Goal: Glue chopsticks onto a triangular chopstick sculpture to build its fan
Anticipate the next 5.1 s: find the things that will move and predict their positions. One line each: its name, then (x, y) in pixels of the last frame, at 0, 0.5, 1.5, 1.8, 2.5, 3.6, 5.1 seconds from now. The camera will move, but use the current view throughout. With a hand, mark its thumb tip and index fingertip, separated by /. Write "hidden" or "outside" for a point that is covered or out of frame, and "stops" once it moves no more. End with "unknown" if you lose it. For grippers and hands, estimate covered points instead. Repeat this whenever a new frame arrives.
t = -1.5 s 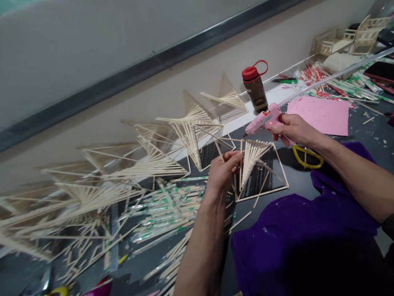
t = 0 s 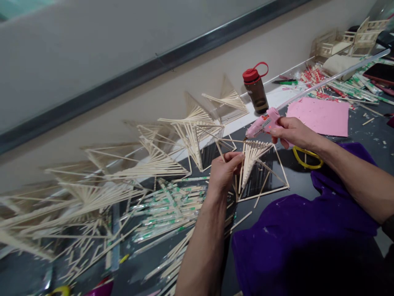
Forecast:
pink hot glue gun: (267, 122) (268, 122) (306, 107) (308, 109) (312, 115) stops
single wooden chopstick: hidden hidden hidden hidden (253, 127) (247, 162) (245, 165)
left hand: (246, 155)/(242, 158) (247, 155)/(242, 158) (247, 154)/(243, 156) (247, 154)/(244, 156) (246, 154)/(244, 156) (232, 161)/(225, 154) (232, 172)/(234, 164)
right hand: (266, 132)/(271, 138) (268, 132)/(272, 138) (306, 110)/(311, 116) (311, 111)/(314, 118) (257, 128)/(254, 132) (241, 137)/(244, 141) (241, 138)/(243, 142)

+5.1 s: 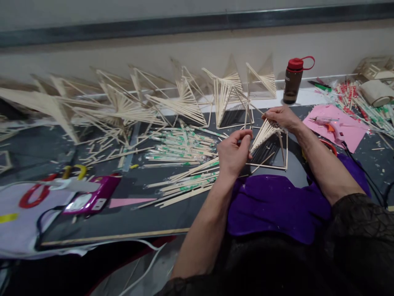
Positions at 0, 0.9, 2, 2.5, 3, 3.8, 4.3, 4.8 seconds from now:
left hand: (248, 135)/(250, 132) (250, 152)/(252, 150) (254, 150)/(254, 156) (255, 153)/(255, 156) (259, 160)/(260, 159) (261, 160)/(261, 163) stops

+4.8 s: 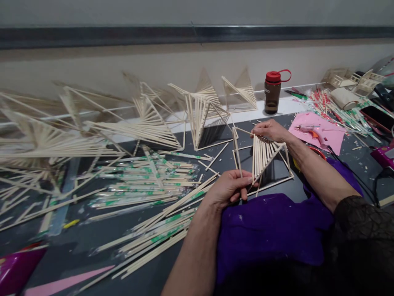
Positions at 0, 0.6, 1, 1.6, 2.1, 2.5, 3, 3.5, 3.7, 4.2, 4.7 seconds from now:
triangular chopstick fan sculpture: (263, 156) (264, 157) (264, 157) (263, 157) (263, 156) (248, 145) (236, 139) (216, 134) (217, 134) (186, 128) (220, 133)
left hand: (257, 180)/(254, 183) (257, 180)/(254, 183) (257, 180)/(254, 181) (256, 180)/(254, 181) (256, 177)/(254, 178) (249, 167)/(246, 167) (244, 165)/(239, 164) (226, 161)/(222, 159) (227, 161)/(223, 160) (212, 163)/(204, 160) (234, 164)/(230, 163)
right hand: (252, 132)/(253, 137) (251, 132)/(252, 138) (251, 132)/(253, 137) (250, 133)/(252, 138) (250, 126)/(250, 133) (261, 108)/(258, 114) (261, 111)/(259, 115) (257, 120)/(256, 130) (262, 120)/(265, 129) (272, 127)/(269, 127) (273, 146)/(270, 146)

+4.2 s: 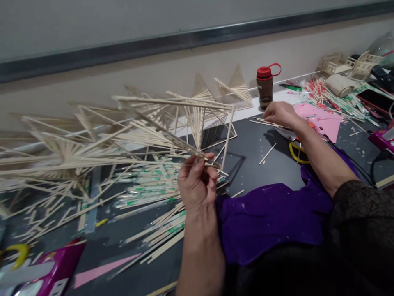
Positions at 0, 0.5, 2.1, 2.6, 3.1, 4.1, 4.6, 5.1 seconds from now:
pink hot glue gun: (311, 122) (311, 122) (311, 122) (311, 122) (311, 122) (311, 122) (310, 120) (324, 106)
triangular chopstick fan sculpture: (182, 129) (214, 131) (257, 140) stops
left hand: (209, 158)/(202, 157) (230, 158)/(227, 158) (266, 155)/(262, 157) (267, 154)/(264, 155) (268, 154)/(267, 155) (265, 155)/(265, 157) (263, 154)/(264, 156) (267, 154)/(266, 158)
right hand: (267, 121)/(264, 121) (270, 140)/(268, 140) unknown

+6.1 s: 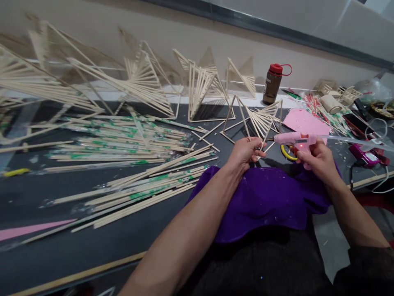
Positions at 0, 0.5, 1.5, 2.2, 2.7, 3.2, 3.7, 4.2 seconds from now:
pink hot glue gun: (299, 141) (294, 144) (290, 146) (288, 148) (288, 148) (288, 148) (290, 148) (294, 145)
right hand: (297, 152)/(301, 146) (293, 156)/(297, 154) (289, 158)/(292, 149) (288, 160)/(288, 145) (288, 160)/(289, 145) (288, 160)/(289, 144) (288, 159)/(289, 145) (291, 157)/(294, 147)

